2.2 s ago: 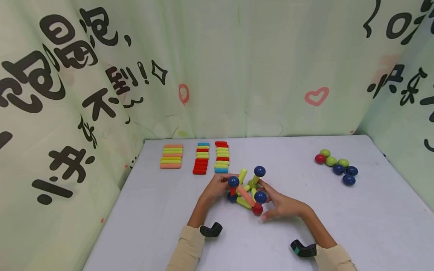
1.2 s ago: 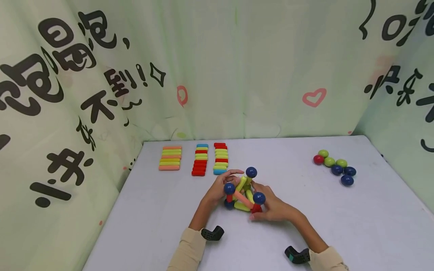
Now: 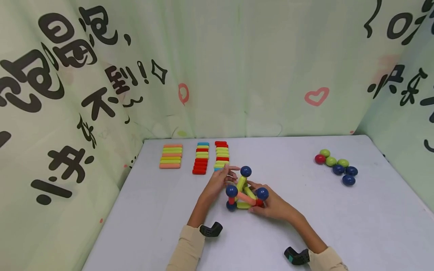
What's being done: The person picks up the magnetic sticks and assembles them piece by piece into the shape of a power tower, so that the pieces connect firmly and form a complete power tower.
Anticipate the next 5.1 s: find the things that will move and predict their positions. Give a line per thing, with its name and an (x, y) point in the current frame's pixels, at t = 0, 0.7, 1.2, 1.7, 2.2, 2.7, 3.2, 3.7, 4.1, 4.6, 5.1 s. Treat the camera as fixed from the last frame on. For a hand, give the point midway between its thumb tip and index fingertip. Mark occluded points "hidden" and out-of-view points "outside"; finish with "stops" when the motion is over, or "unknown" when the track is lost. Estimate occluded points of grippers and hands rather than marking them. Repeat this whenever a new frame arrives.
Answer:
magnetic stick and ball tower: (245, 193) (249, 203) (251, 199) (251, 199) (248, 196) (247, 193) (247, 193) (247, 193) (247, 193) (247, 189) (248, 189)
long yellow-green magnetic stick: (241, 184) (240, 196) (247, 201) (246, 200) (244, 198) (245, 197) (246, 197) (245, 198) (244, 199) (248, 194) (248, 194)
long pink magnetic stick: (170, 166) (170, 166) (169, 171) (170, 165) (219, 175) (240, 179) (240, 177) (243, 181) (244, 183) (242, 178) (243, 177)
left hand: (239, 165) (184, 168) (179, 172) (181, 165) (223, 160) (246, 171) (247, 169) (250, 174) (249, 176) (217, 169) (208, 174)
right hand: (253, 194) (259, 200) (266, 189) (266, 199) (260, 196) (260, 193) (260, 193) (259, 191) (257, 192) stops

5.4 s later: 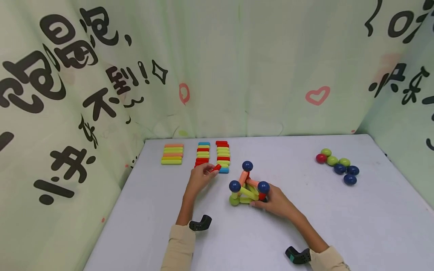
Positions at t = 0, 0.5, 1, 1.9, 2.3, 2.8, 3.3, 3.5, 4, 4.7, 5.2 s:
short red magnetic stick: (216, 169) (237, 171) (241, 176) stops
short red magnetic stick: (201, 169) (201, 169) (201, 169) (201, 169) (198, 171) (202, 169) (238, 172) (243, 177) (249, 186) stops
left hand: (223, 169) (242, 168) (245, 172) (216, 168) (210, 172) (212, 167) (245, 170) (249, 175) (256, 185) (248, 174) (225, 171)

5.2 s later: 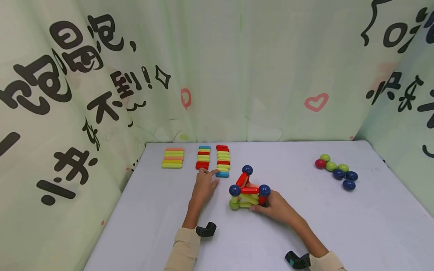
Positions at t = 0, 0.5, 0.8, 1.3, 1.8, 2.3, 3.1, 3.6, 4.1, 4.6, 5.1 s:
magnetic stick and ball tower: (249, 191) (249, 200) (249, 197) (250, 197) (250, 198) (249, 197) (253, 196) (256, 188) stops
long yellow-green magnetic stick: (249, 199) (253, 206) hidden hidden hidden hidden (255, 203) (257, 195) stops
short red magnetic stick: (242, 180) (240, 192) (242, 190) (242, 190) (243, 193) (241, 191) (242, 188) (248, 177) stops
short red magnetic stick: (250, 190) (254, 198) (257, 192) (258, 191) (258, 191) (257, 192) (257, 194) (258, 187) stops
short blue magnetic stick: (222, 175) (225, 180) (229, 165) (244, 169) (250, 181) (249, 181) (254, 181) (262, 175) stops
short yellow-green magnetic stick: (223, 170) (223, 170) (223, 170) (223, 170) (223, 170) (223, 170) (223, 173) (227, 164) (252, 156) stops
left hand: (226, 175) (231, 180) (235, 166) (249, 168) (255, 176) (244, 168) (228, 173) (235, 165) (258, 156) (260, 155) (234, 164)
right hand: (257, 199) (260, 201) (265, 193) (261, 195) (260, 194) (261, 195) (264, 198) (267, 194) stops

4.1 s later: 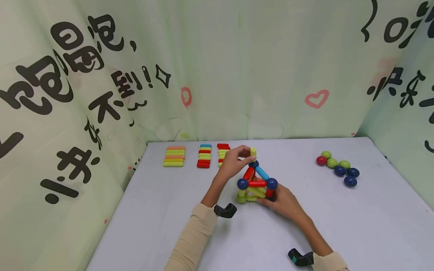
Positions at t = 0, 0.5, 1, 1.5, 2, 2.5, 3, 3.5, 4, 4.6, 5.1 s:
magnetic stick and ball tower: (256, 185) (256, 186) (256, 185) (256, 185) (256, 185) (256, 185) (257, 184) (257, 184) (257, 184) (257, 176) (259, 178)
short red magnetic stick: (248, 174) (249, 173) (249, 174) (248, 175) (249, 174) (249, 174) (250, 174) (250, 174) (250, 174) (258, 164) (259, 165)
short red magnetic stick: (258, 184) (257, 184) (257, 185) (258, 185) (257, 185) (257, 185) (258, 185) (257, 185) (257, 185) (255, 174) (253, 174)
short yellow-green magnetic stick: (253, 154) (255, 153) (255, 155) (255, 155) (255, 156) (255, 155) (255, 156) (255, 155) (255, 155) (273, 154) (272, 157)
short yellow-green magnetic stick: (224, 165) (224, 165) (224, 165) (226, 166) (228, 172) (240, 168) (242, 175) (243, 175) (243, 175) (246, 157) (244, 156)
short red magnetic stick: (203, 166) (203, 166) (203, 166) (203, 166) (203, 166) (203, 166) (203, 166) (203, 168) (204, 170) (233, 168) (257, 175)
left hand: (259, 154) (261, 153) (235, 162) (232, 166) (234, 173) (247, 167) (249, 173) (222, 162) (211, 170) (239, 166) (264, 172)

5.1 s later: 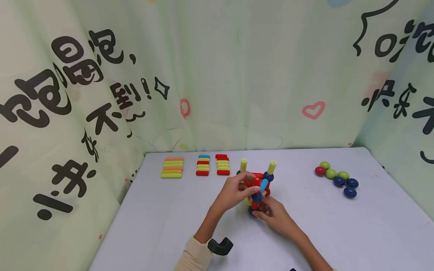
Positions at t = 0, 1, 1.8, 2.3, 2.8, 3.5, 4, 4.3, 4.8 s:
short yellow-green magnetic stick: (271, 167) (271, 167) (271, 167) (271, 169) (271, 168) (265, 164) (256, 160) stops
short yellow-green magnetic stick: (243, 166) (243, 165) (243, 167) (243, 168) (243, 168) (241, 176) (243, 178) stops
short red magnetic stick: (256, 185) (256, 187) (260, 189) (260, 189) (260, 189) (269, 189) (272, 180) stops
dark blue magnetic ball: (350, 193) (344, 186) (303, 172) (275, 158) (276, 158) (268, 154) (258, 149) stops
red magnetic ball: (320, 171) (320, 171) (320, 171) (320, 171) (320, 171) (314, 172) (291, 164) (276, 169) (274, 170)
left hand: (263, 182) (247, 170) (248, 173) (248, 173) (249, 174) (254, 184) stops
right hand: (258, 204) (341, 182) (303, 170) (275, 157) (281, 169) (314, 170) (293, 162) (280, 167) (284, 166)

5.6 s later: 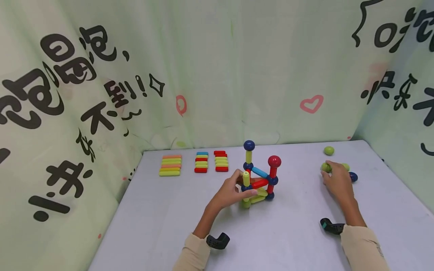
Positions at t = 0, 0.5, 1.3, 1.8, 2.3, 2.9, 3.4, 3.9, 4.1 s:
magnetic stick and ball tower: (259, 180) (257, 185) (258, 187) (258, 188) (258, 187) (258, 187) (257, 186) (248, 187) (247, 187)
short blue magnetic stick: (260, 172) (257, 176) (256, 176) (253, 177) (254, 177) (254, 176) (254, 176) (245, 178) (242, 180)
short yellow-green magnetic stick: (249, 157) (244, 164) (244, 167) (245, 167) (245, 168) (245, 168) (245, 168) (233, 176) (231, 182)
short yellow-green magnetic stick: (246, 178) (253, 188) (260, 189) stops
short red magnetic stick: (273, 172) (273, 172) hidden hidden (274, 170) (274, 170) (272, 168) (256, 165) (250, 166)
dark blue magnetic ball: (249, 145) (243, 153) (244, 156) (245, 157) (246, 157) (246, 157) (245, 157) (232, 166) (229, 171)
red magnetic ball: (275, 161) (274, 162) (275, 159) (276, 160) (275, 159) (275, 160) (274, 158) (256, 155) (251, 156)
green magnetic ball: (326, 167) (309, 172) (270, 173) (263, 179) stops
long yellow-green magnetic stick: (170, 173) (170, 173) (170, 173) (170, 173) (170, 173) (170, 173) (167, 180) (201, 166) (222, 162)
left hand: (257, 184) (249, 185) (259, 177) (259, 177) (233, 168) (178, 174) (173, 177) (207, 161) (227, 161)
right hand: (328, 166) (310, 168) (273, 174) (270, 178) (280, 171) (274, 174) (275, 173) (262, 170) (258, 170)

